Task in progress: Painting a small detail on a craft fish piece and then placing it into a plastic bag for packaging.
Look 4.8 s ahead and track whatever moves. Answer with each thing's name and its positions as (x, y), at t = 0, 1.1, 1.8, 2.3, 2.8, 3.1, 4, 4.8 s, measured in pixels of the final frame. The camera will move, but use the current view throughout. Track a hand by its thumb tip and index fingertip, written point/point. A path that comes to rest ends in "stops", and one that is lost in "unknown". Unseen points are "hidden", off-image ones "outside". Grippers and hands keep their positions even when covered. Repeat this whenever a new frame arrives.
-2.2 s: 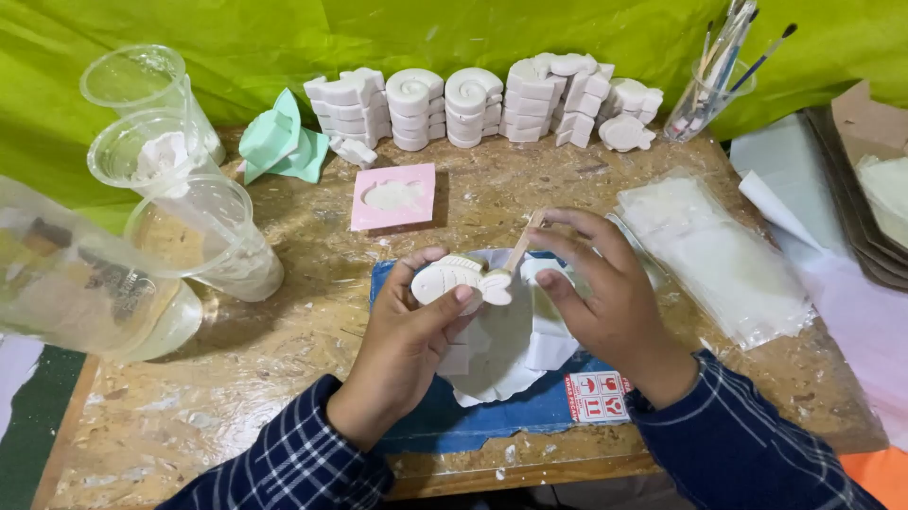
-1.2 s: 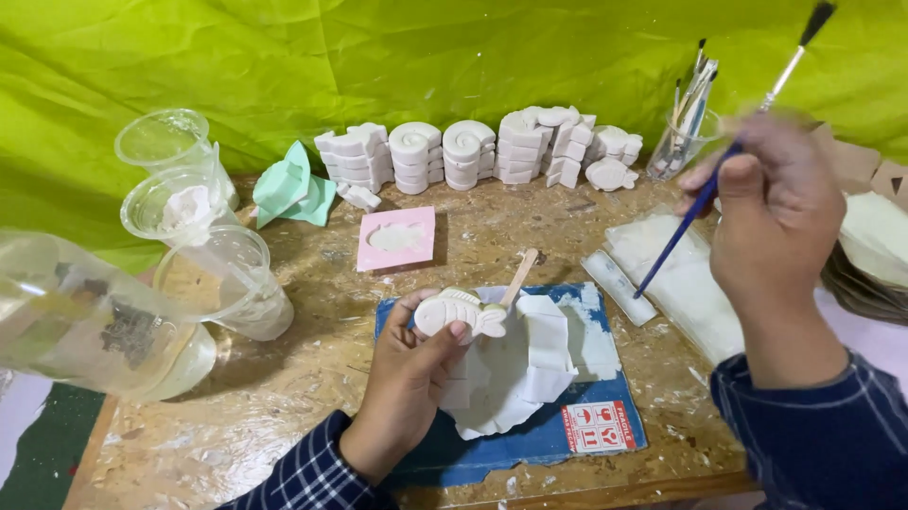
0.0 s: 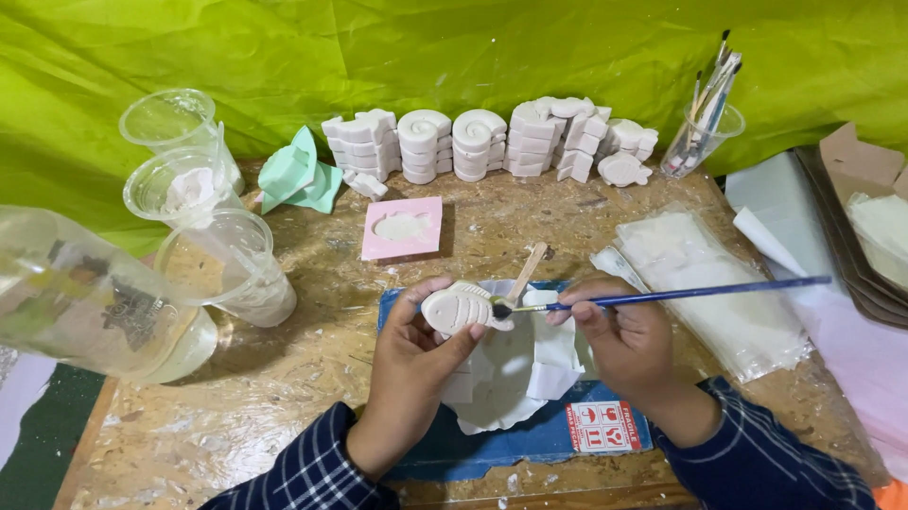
white plaster fish: (464, 309) (478, 319) (479, 324) (484, 324) stops
long blue paintbrush: (663, 295) (660, 363) (668, 392) (657, 396) (651, 406) (632, 431) (658, 396) (688, 369)
left hand: (479, 329)/(453, 279) (494, 353)/(476, 290) (490, 358)/(472, 296) (496, 360)/(477, 298) stops
right hand: (582, 307)/(564, 302) (561, 357)/(547, 338) (567, 368)/(546, 350) (565, 384)/(533, 362) (567, 389)/(538, 361) (541, 412)/(517, 391) (581, 373)/(554, 348) (592, 344)/(564, 325)

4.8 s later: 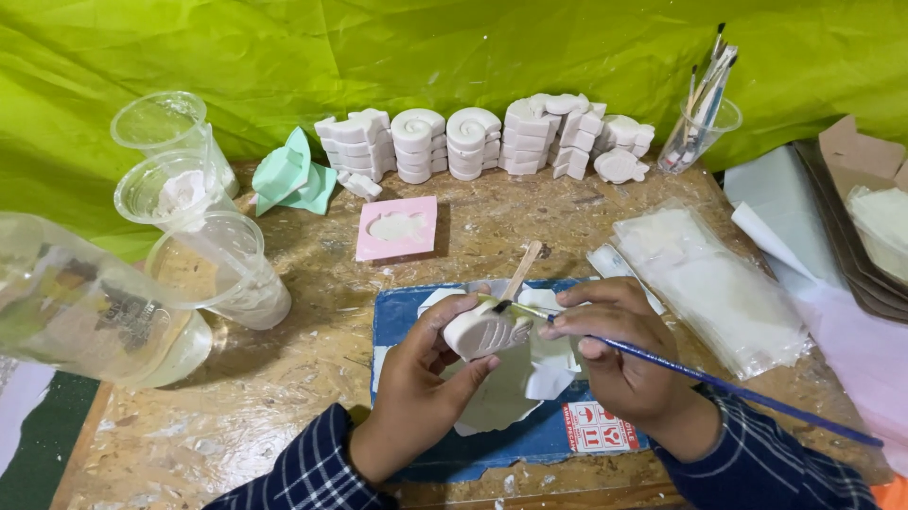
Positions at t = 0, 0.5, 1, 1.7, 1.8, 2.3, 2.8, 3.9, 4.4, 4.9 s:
white plaster fish: (484, 329) (473, 319) (476, 311) (465, 308) (465, 308) (466, 310) (464, 308) (462, 308) (481, 325) (496, 348)
long blue paintbrush: (681, 370) (672, 401) (633, 413) (660, 395) (677, 394) (688, 392) (669, 390) (660, 409) (648, 414) (697, 372)
left hand: (493, 364)/(477, 301) (487, 354)/(466, 295) (445, 324)/(458, 285) (456, 328)/(448, 281) (457, 328)/(451, 282) (458, 332)/(450, 284) (456, 332)/(448, 282) (453, 331)/(445, 283) (477, 355)/(467, 289) (479, 369)/(473, 308)
right hand: (587, 344)/(559, 326) (570, 381)/(543, 353) (544, 390)/(513, 362) (575, 361)/(553, 342) (574, 363)/(554, 341) (584, 354)/(567, 340) (588, 360)/(565, 339) (583, 370)/(562, 353) (574, 390)/(552, 357) (625, 363)/(597, 352)

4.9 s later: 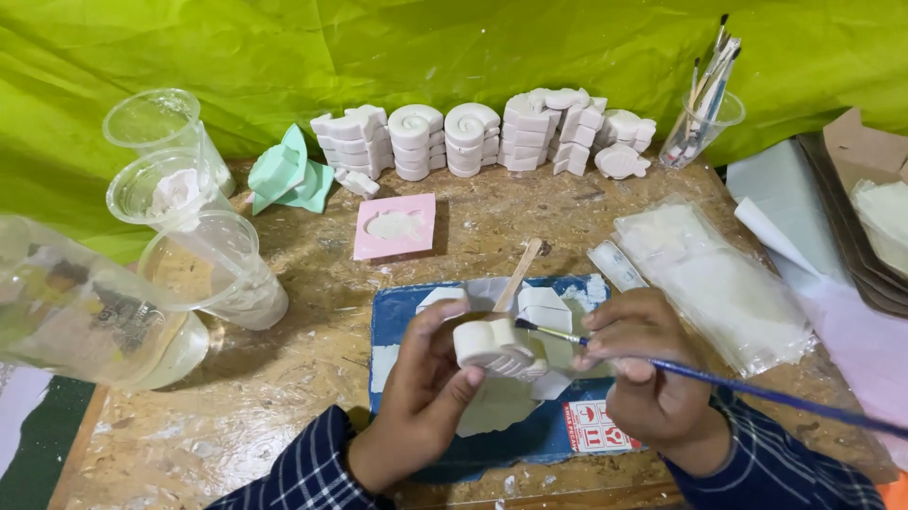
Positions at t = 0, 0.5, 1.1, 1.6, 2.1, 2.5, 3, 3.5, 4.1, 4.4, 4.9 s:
white plaster fish: (495, 348) (477, 329) (474, 335) (475, 340) (477, 342) (478, 342) (477, 338) (485, 354) (489, 345) (499, 350) (507, 350)
long blue paintbrush: (702, 377) (726, 287) (815, 54) (776, 60) (778, 67) (769, 80) stops
left hand: (477, 371)/(471, 308) (448, 323)/(461, 282) (447, 321)/(460, 278) (449, 322)/(467, 284) (451, 322)/(466, 285) (450, 324)/(470, 285) (461, 334)/(464, 285) (483, 354)/(465, 279) (509, 374)/(467, 288) (520, 388)/(479, 304) (515, 386)/(507, 341)
right hand: (626, 365)/(598, 352) (618, 270)/(591, 263) (842, 68)/(844, 28) (779, 70)/(777, 53) (760, 107)/(738, 70) (799, 103)/(843, 39) (509, 388)/(483, 286) (535, 385)/(481, 308) (505, 367)/(501, 302) (518, 349)/(519, 293) (560, 342)/(508, 287)

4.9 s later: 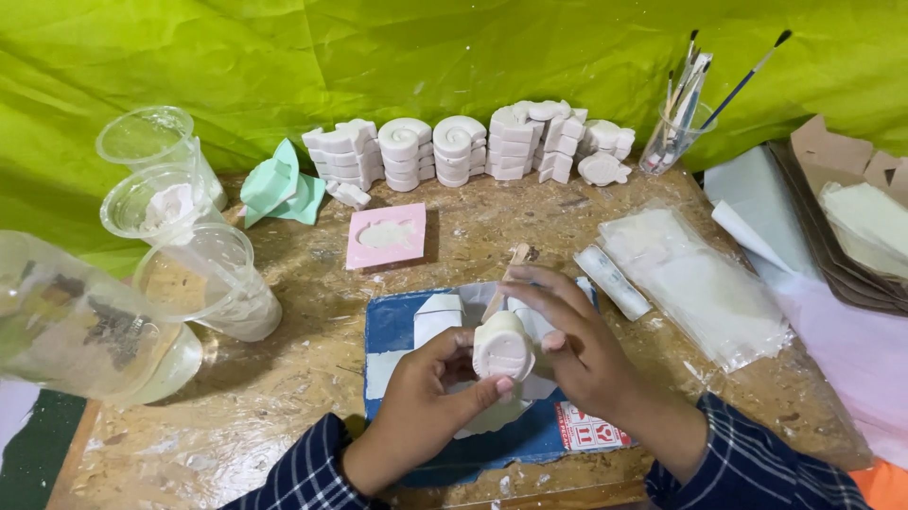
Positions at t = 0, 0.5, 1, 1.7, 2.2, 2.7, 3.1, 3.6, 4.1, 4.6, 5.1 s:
white plaster fish: (502, 350) (495, 353) (489, 354) (494, 362) (487, 368) (497, 370) (498, 373) (507, 381) (490, 358) (496, 362) (508, 377)
left hand: (510, 385)/(502, 341) (500, 372)/(496, 347) (497, 370)/(493, 337) (505, 380)/(501, 343) (507, 383)/(501, 341) (509, 388)/(497, 346) (512, 402)/(478, 327) (516, 411)/(468, 332) (503, 387)/(449, 312) (505, 388)/(460, 322) (505, 386)/(490, 349)
right hand: (552, 339)/(501, 289) (573, 373)/(515, 314) (557, 337)/(496, 304) (560, 362)/(505, 319) (575, 406)/(510, 354) (559, 389)/(507, 317) (564, 440)/(492, 377) (534, 395)/(506, 329) (531, 374)/(492, 306) (559, 391)/(486, 350) (587, 396)/(514, 386)

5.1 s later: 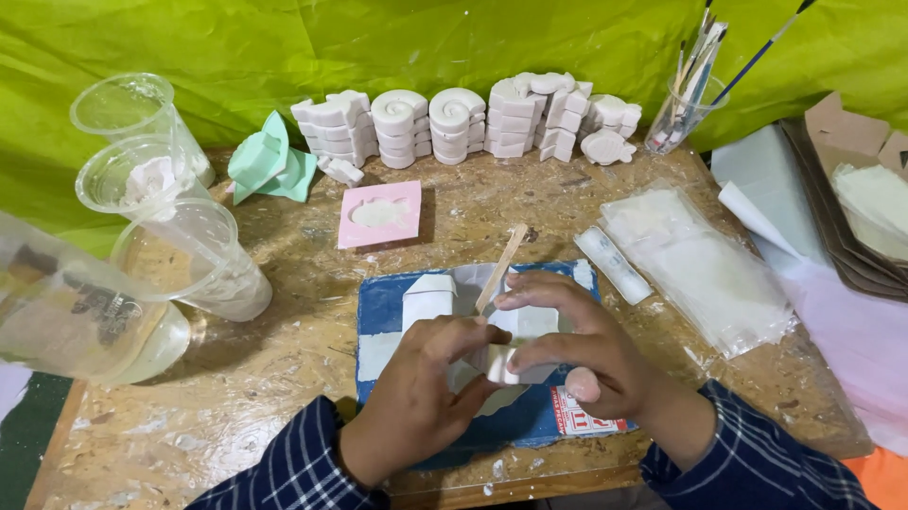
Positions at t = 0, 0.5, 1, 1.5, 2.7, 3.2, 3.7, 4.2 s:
white plaster fish: (502, 363) (511, 369) (494, 353) (467, 313) (461, 313) (465, 320) (462, 323) (458, 314)
clear plastic bag: hidden hidden hidden hidden (671, 261) (696, 175) (480, 253) (468, 256)
left hand: (500, 372)/(484, 335) (502, 377)/(494, 338) (479, 362)/(463, 313) (462, 322)/(453, 290) (444, 307)/(436, 285) (441, 311)/(452, 290) (437, 314)/(458, 271) (435, 301)/(448, 278)
right hand: (584, 385)/(508, 372) (526, 351)/(523, 334) (545, 379)/(493, 333) (656, 210)/(647, 166) (741, 273)/(717, 259) (789, 149)/(793, 187) (495, 311)/(498, 307) (505, 344)/(504, 322)

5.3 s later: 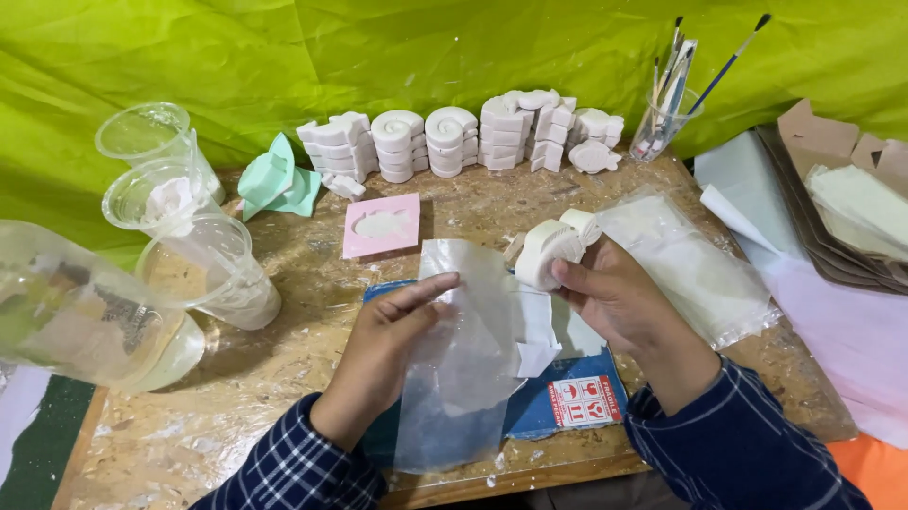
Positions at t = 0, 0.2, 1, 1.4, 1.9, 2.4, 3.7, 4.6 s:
white plaster fish: (553, 248) (553, 261) (511, 313) (522, 299) (526, 285) (555, 255) (530, 333) (517, 302)
clear plastic bag: (457, 354) (461, 356) (462, 382) (476, 379) (500, 385) (512, 391) (510, 424) (518, 409)
left hand: (442, 306)/(451, 272) (455, 315)/(445, 279) (448, 309)/(442, 268) (449, 309)/(446, 282) (445, 304)/(440, 310) (472, 337)/(468, 344) (497, 382)/(514, 380) (469, 332)/(465, 315)
right hand: (551, 264)/(549, 233) (557, 275)/(542, 246) (507, 336)/(500, 306) (523, 322)/(514, 285) (523, 305)/(520, 271) (546, 272)/(568, 233) (543, 352)/(554, 304) (516, 322)/(518, 282)

